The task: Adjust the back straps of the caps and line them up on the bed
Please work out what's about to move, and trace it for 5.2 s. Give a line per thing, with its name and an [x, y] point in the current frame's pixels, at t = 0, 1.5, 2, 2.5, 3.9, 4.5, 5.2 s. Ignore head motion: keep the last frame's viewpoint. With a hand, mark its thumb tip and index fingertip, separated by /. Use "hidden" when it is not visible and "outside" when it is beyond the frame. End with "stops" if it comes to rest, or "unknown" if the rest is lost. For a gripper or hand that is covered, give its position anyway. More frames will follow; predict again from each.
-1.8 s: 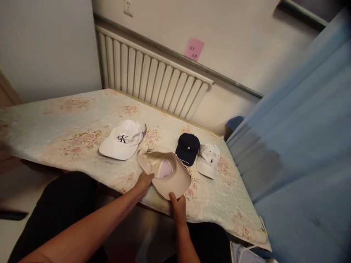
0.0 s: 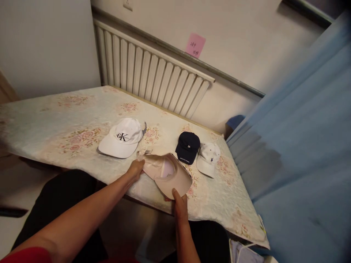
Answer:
beige baseball cap: [167, 173] [165, 167] [153, 166] [155, 163] [171, 164] [170, 164] [172, 172]
left hand: [147, 160]/[147, 159] [164, 172]/[166, 168] unknown
right hand: [175, 189]/[173, 186] [176, 182]/[172, 180] [159, 192]/[157, 181] [165, 191]/[164, 181] [185, 176]/[182, 179] [180, 174]/[180, 175] [179, 181]/[182, 180]

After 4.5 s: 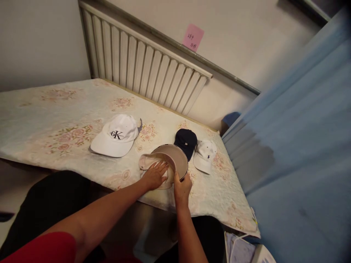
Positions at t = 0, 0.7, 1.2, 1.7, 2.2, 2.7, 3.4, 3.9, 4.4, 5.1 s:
beige baseball cap: [167, 163] [169, 170] [167, 169] [171, 166] [167, 162] stops
left hand: [166, 177]/[169, 166] [166, 177]/[169, 166] [145, 167]/[141, 161] [143, 167]/[145, 165] [142, 163]/[141, 165] [143, 162]/[141, 165] [142, 162]/[143, 158] [143, 158]/[144, 160] stops
right hand: [178, 172]/[178, 173] [177, 180]/[180, 178] [180, 175]/[184, 172] [187, 168]/[189, 165] [183, 165]/[183, 165] [186, 171]/[188, 166] [187, 174]/[189, 167] [177, 180]/[175, 172] [159, 186]/[156, 184] [156, 180]/[154, 180]

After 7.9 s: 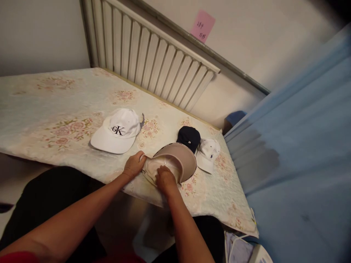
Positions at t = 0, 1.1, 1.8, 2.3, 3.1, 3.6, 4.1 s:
beige baseball cap: [172, 163] [171, 165] [172, 170] [188, 176] [176, 173] [178, 184] [175, 190]
left hand: [145, 156]/[145, 159] [145, 156]/[145, 159] [146, 159]/[146, 163] [168, 181]/[167, 184] [157, 174]/[162, 182] [158, 171]/[169, 173] [156, 173]/[168, 178]
right hand: [157, 175]/[156, 172] [159, 181]/[157, 179] [162, 178]/[163, 167] [173, 169]/[167, 168] [202, 165]/[192, 159] [208, 175]/[197, 168] unknown

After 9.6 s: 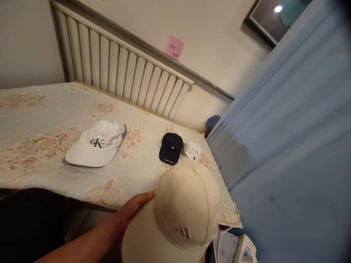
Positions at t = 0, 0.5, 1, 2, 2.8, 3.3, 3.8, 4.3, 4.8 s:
beige baseball cap: [175, 216] [176, 215] [159, 195] [153, 198] [156, 205] [155, 207] [154, 208] [161, 211] [159, 224]
left hand: [155, 193]/[168, 203] [156, 202]/[168, 191] [145, 182]/[155, 177] [140, 173]/[151, 172] [140, 179]/[150, 172] [139, 178]/[148, 174] [141, 179]/[149, 174] [133, 183]/[148, 180] [132, 184]/[142, 187]

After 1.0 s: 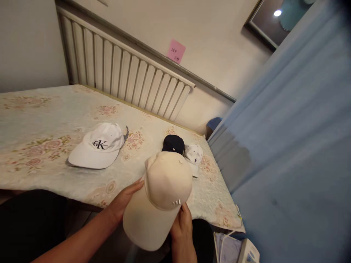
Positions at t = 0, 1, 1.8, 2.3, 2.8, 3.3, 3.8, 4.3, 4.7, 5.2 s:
beige baseball cap: [161, 197] [155, 200] [157, 208] [157, 210] [157, 210] [163, 213] [161, 227] [153, 234] [142, 235] [145, 215]
left hand: [147, 184]/[157, 179] [142, 175]/[153, 174] [143, 181]/[152, 174] [142, 180]/[151, 176] [143, 181]/[152, 176] [136, 185]/[151, 182] [135, 186]/[145, 189] [135, 181]/[143, 191] [150, 192]/[151, 196] [142, 171]/[145, 175]

